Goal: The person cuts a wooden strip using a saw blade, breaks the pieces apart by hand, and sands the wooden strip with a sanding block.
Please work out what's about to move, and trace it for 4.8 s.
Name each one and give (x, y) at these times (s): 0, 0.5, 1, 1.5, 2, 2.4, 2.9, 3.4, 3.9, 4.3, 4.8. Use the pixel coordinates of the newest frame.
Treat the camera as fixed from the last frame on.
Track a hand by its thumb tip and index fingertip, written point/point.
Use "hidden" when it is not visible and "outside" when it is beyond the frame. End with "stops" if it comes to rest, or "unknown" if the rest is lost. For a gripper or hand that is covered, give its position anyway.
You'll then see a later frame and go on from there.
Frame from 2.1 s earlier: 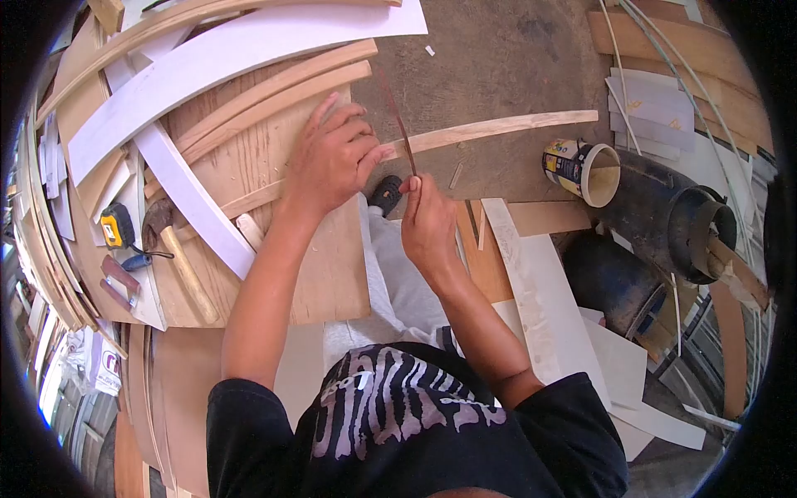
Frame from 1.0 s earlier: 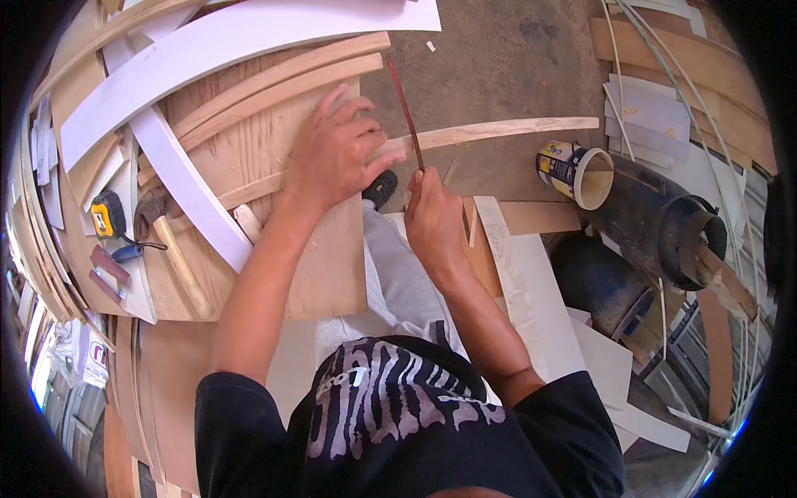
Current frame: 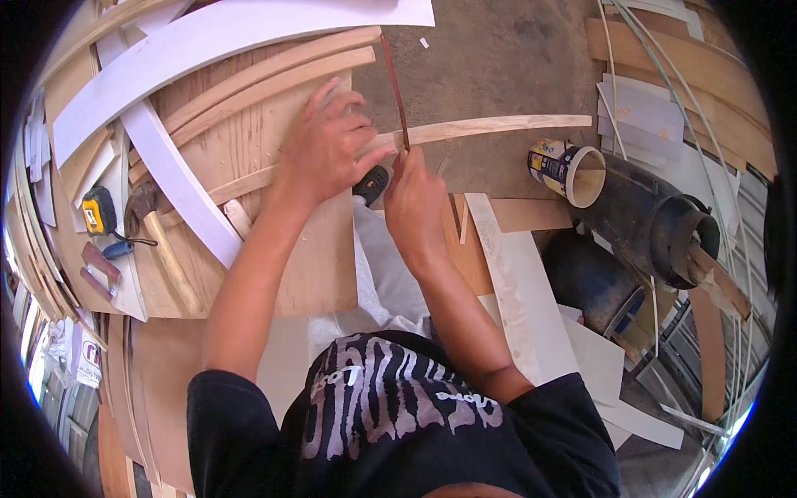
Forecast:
red hacksaw blade: (398, 100) (401, 115) (398, 101) (401, 117) (398, 99) (398, 102) (401, 114) (399, 97) (399, 114) (399, 100) (402, 118)
right hand: (400, 162)/(405, 169) (401, 176)/(406, 181) (400, 162)/(404, 172) (400, 180)/(406, 185) (399, 163)/(402, 174) (399, 161)/(402, 172) (401, 177)/(404, 182) (401, 161)/(401, 167) (401, 179)/(403, 180) (400, 168)/(404, 171) (399, 177)/(402, 183)

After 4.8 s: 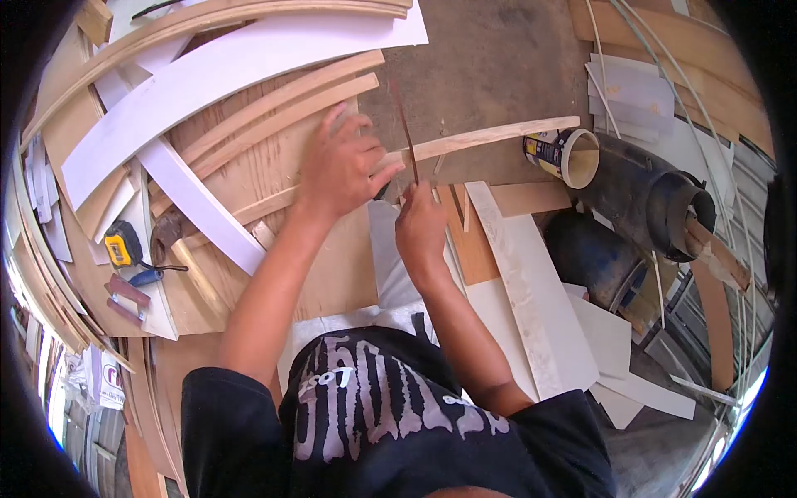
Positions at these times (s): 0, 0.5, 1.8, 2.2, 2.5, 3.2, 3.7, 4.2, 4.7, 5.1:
red hacksaw blade: (406, 132) (407, 131) (405, 138) (446, 187) (505, 163) (413, 49) (398, 137) (416, 171) (332, 138) (238, 163)
long wooden strip: (394, 158) (398, 158) (397, 161) (402, 161) (405, 160) (418, 154) (420, 158) (453, 190) (401, 206) (402, 210)
left hand: (397, 167)/(379, 155) (398, 170)/(381, 157) (397, 172)/(381, 159) (398, 168)/(385, 157) (393, 154)/(380, 152) (397, 150)/(378, 157) (405, 166)/(373, 158) (409, 214)/(388, 189) (358, 222)/(358, 205) (282, 268)/(261, 253)
right hand: (408, 186)/(411, 190) (406, 185)/(408, 188) (407, 190)/(411, 192) (436, 240)/(430, 239) (487, 205)/(486, 203) (464, 96)/(471, 100) (441, 155)/(450, 142) (487, 196)/(487, 172) (394, 169)/(402, 159) (286, 184)/(283, 157)

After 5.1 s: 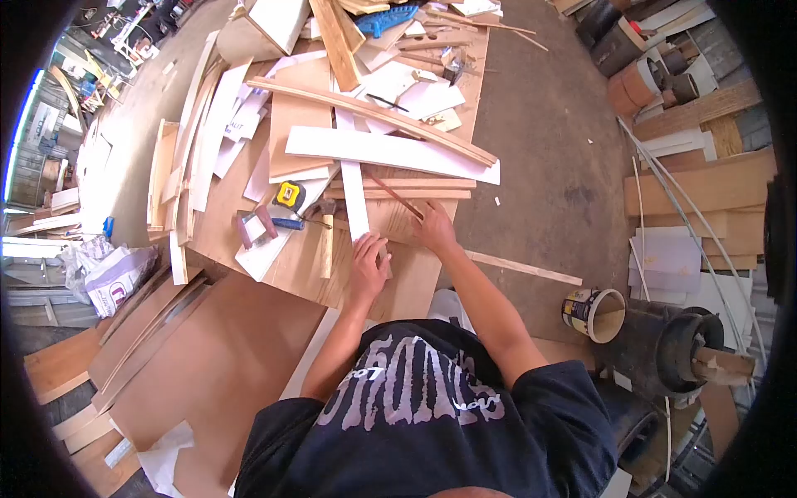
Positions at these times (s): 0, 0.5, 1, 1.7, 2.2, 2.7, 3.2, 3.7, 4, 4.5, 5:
long wooden strip: (463, 254) (467, 256) (514, 261) (546, 264) (528, 237) (631, 188) (585, 178) (520, 212) (433, 274) (373, 328) (375, 295)
wooden strip offcut: hidden hidden hidden hidden hidden (463, 233) (459, 268) (433, 323) (383, 320) (359, 320) (367, 303)
left hand: (388, 258)/(385, 241) (390, 266)/(388, 246) (407, 263)/(399, 235) (513, 276)/(494, 264) (502, 254)/(478, 240) (499, 229)/(468, 222) (492, 250)/(463, 244) (451, 301)/(427, 302) (400, 325)/(378, 312) (382, 331)/(355, 297) (391, 304)/(376, 292)
right hand: (415, 216)/(420, 204) (454, 260)/(458, 245) (523, 272)/(523, 260) (562, 272)/(566, 256) (543, 248)/(551, 235) (590, 201)/(585, 182) (552, 208)/(538, 180) (491, 256)/(466, 232) (423, 307)/(395, 272) (366, 351)/(334, 319) (379, 316)/(349, 285)

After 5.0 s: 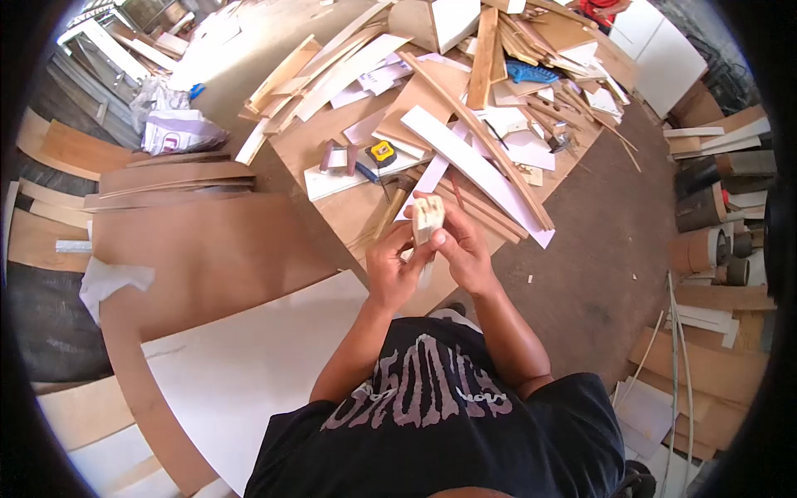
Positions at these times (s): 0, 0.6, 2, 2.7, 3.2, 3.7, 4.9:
long wooden strip: (433, 219) (408, 188) (383, 172) (371, 103) (442, 95) (352, 69) (307, 75)
wooden strip offcut: (421, 225) (398, 186) (376, 169) (355, 139) stops
maroon sanding block: (339, 157) (339, 157) (347, 157) (334, 100) (332, 104) (315, 104) (300, 93)
left hand: (436, 239)/(430, 226) (404, 194)/(401, 185) (335, 169)/(349, 138) (321, 90)/(342, 93) (318, 88)/(343, 82) (303, 87)/(331, 81) (286, 74)/(317, 78)
right hand: (428, 233)/(418, 204) (410, 211)/(417, 199) (378, 170)/(389, 158) (376, 108)/(376, 90) (409, 89)/(415, 91) (348, 77)/(338, 75) (306, 75)/(304, 80)

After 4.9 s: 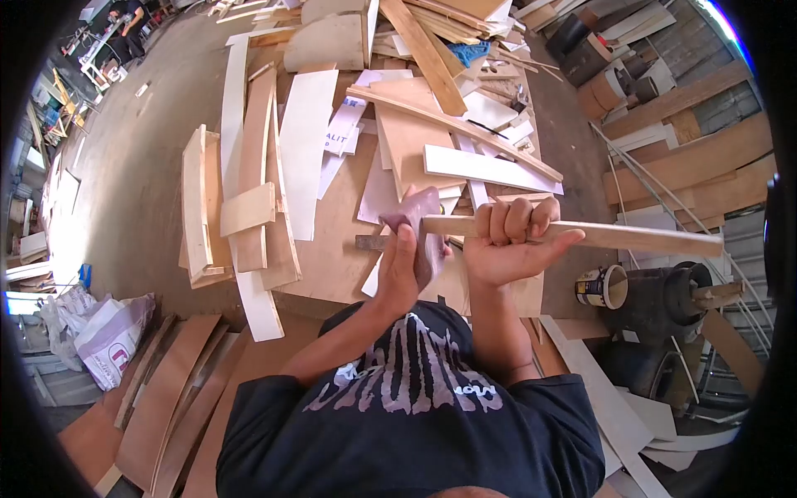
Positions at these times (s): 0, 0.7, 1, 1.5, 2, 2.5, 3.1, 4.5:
long wooden strip: (567, 233) (507, 215) (512, 231) (570, 236) (571, 278) (585, 263) (605, 258) (547, 265)
maroon sanding block: (418, 233) (429, 225) (429, 227) (448, 236) (420, 230) (435, 245) (458, 240) (385, 236)
left hand: (398, 222)/(420, 196) (401, 221)/(423, 177) (412, 228)/(419, 184) (445, 247)/(430, 187) (400, 223)/(407, 188) (422, 243)/(427, 202) (443, 234)/(443, 203) (384, 224)/(375, 191)
right hand: (583, 238)/(534, 233) (520, 197)/(508, 192) (524, 207)/(530, 225) (593, 228)/(568, 235) (573, 269)/(530, 269) (588, 260)/(544, 257) (591, 254)/(550, 254) (554, 258)/(509, 260)

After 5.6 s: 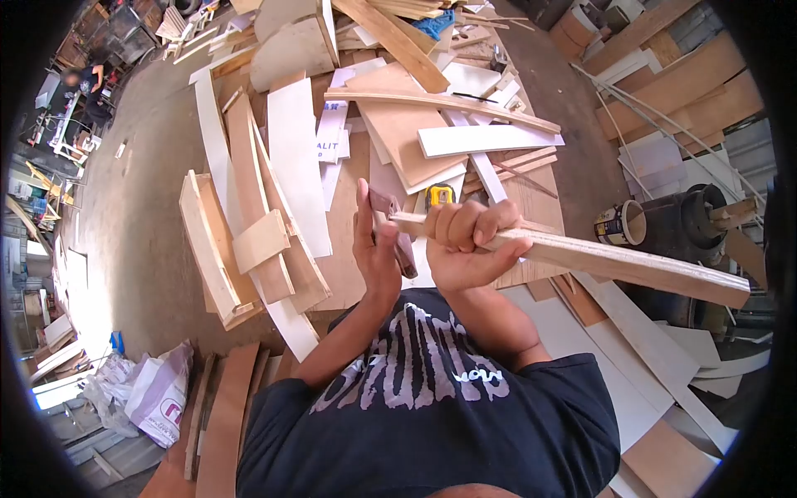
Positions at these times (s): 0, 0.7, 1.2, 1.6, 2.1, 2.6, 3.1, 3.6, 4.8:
long wooden strip: (554, 250) (546, 253) (548, 277) (547, 263) (557, 252) (561, 254) (564, 225) (550, 272) (538, 249)
maroon sanding block: (394, 229) (393, 236) (387, 231) (385, 236) (394, 234) (385, 231) (388, 234) (368, 229) (373, 238)
left hand: (380, 220)/(364, 187) (384, 219)/(365, 190) (375, 213)/(354, 187) (373, 217)/(359, 191) (381, 216)/(373, 192) (371, 209)/(359, 185) (367, 212)/(358, 186) (354, 213)/(344, 187) (357, 219)/(347, 196)
right hand: (536, 245)/(483, 233) (526, 249)/(473, 238) (507, 275)/(461, 259) (507, 258)/(459, 247) (507, 242)/(464, 233) (519, 252)/(468, 249) (523, 224)/(469, 224) (489, 271)/(444, 257) (484, 240)/(442, 237)

